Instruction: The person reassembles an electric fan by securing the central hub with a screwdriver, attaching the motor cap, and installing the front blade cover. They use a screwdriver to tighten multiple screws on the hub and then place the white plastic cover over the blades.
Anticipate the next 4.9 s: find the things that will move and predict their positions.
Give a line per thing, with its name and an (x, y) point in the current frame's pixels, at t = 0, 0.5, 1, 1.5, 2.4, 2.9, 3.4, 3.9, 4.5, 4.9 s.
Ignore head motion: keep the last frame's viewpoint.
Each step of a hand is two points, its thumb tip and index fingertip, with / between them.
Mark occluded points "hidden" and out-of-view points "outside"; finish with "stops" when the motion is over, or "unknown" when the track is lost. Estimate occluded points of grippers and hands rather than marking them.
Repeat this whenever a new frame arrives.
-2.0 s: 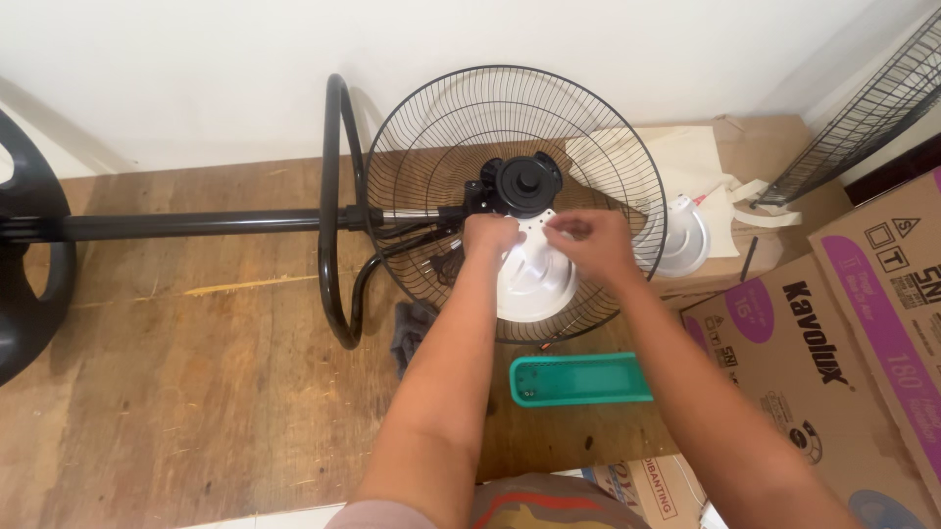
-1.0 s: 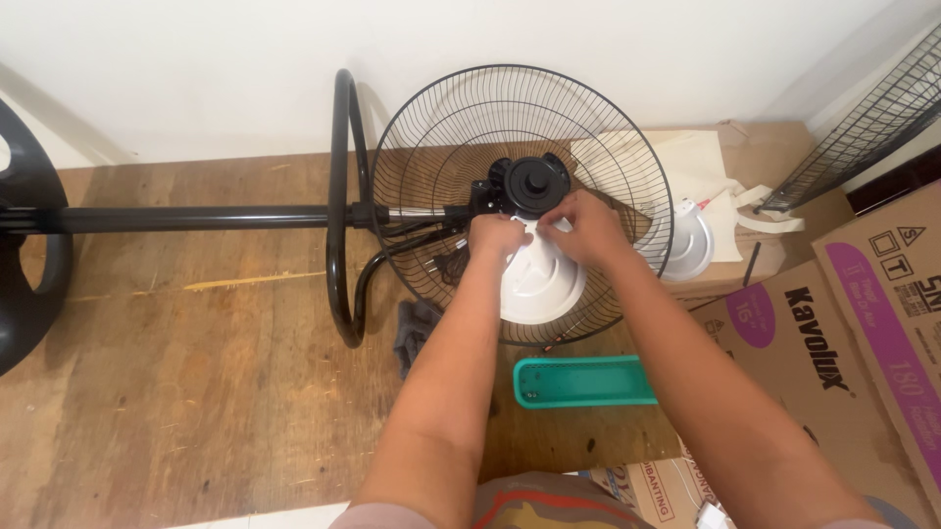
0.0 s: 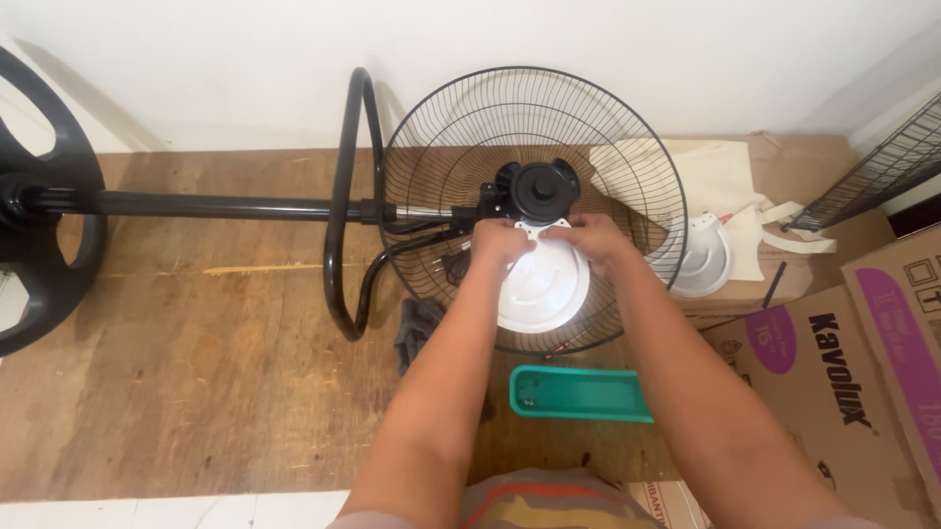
screwdriver: (557, 351) hidden hidden hidden (495, 198) (500, 190) (497, 195) (505, 187) hidden hidden
left hand: (532, 242)/(522, 232) (613, 329)/(613, 325) (599, 320)/(583, 296) (614, 354)/(603, 329) (535, 231)/(511, 232) (529, 232)/(513, 227) (529, 235)/(504, 229) (499, 220)/(484, 193) (547, 165)/(529, 162) (547, 166)/(525, 164)
right hand: (548, 235)/(560, 228) (552, 231)/(557, 225) (552, 230)/(557, 222) (555, 231)/(559, 226) (553, 232)/(559, 227) (555, 227)/(553, 229) (554, 237)/(552, 225) (552, 235)/(544, 230) stops

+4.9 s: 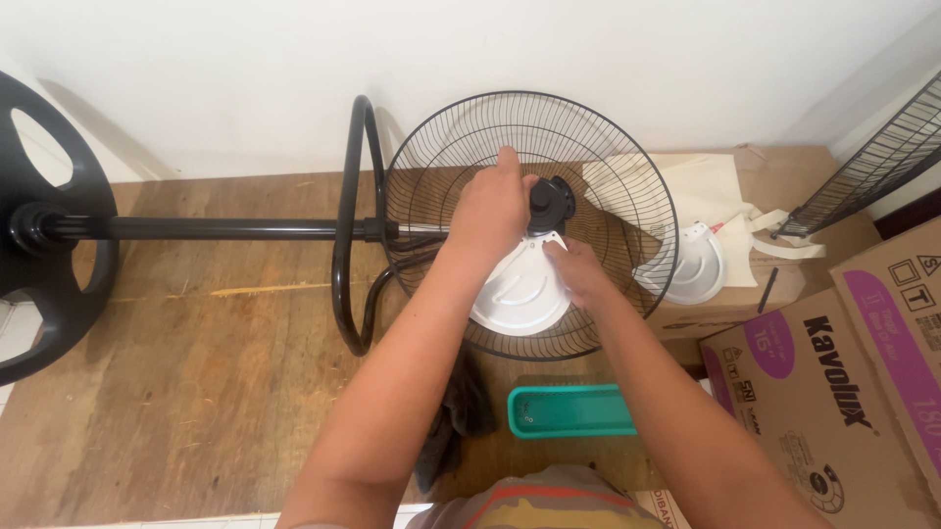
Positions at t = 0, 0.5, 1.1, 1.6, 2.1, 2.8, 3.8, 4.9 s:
left hand: (534, 177)/(513, 176) (543, 180)/(518, 179) (542, 182)/(519, 180) (544, 186)/(523, 181) (553, 198)/(533, 187) (540, 187)/(534, 179) (533, 201)/(537, 194) (537, 194)/(532, 187)

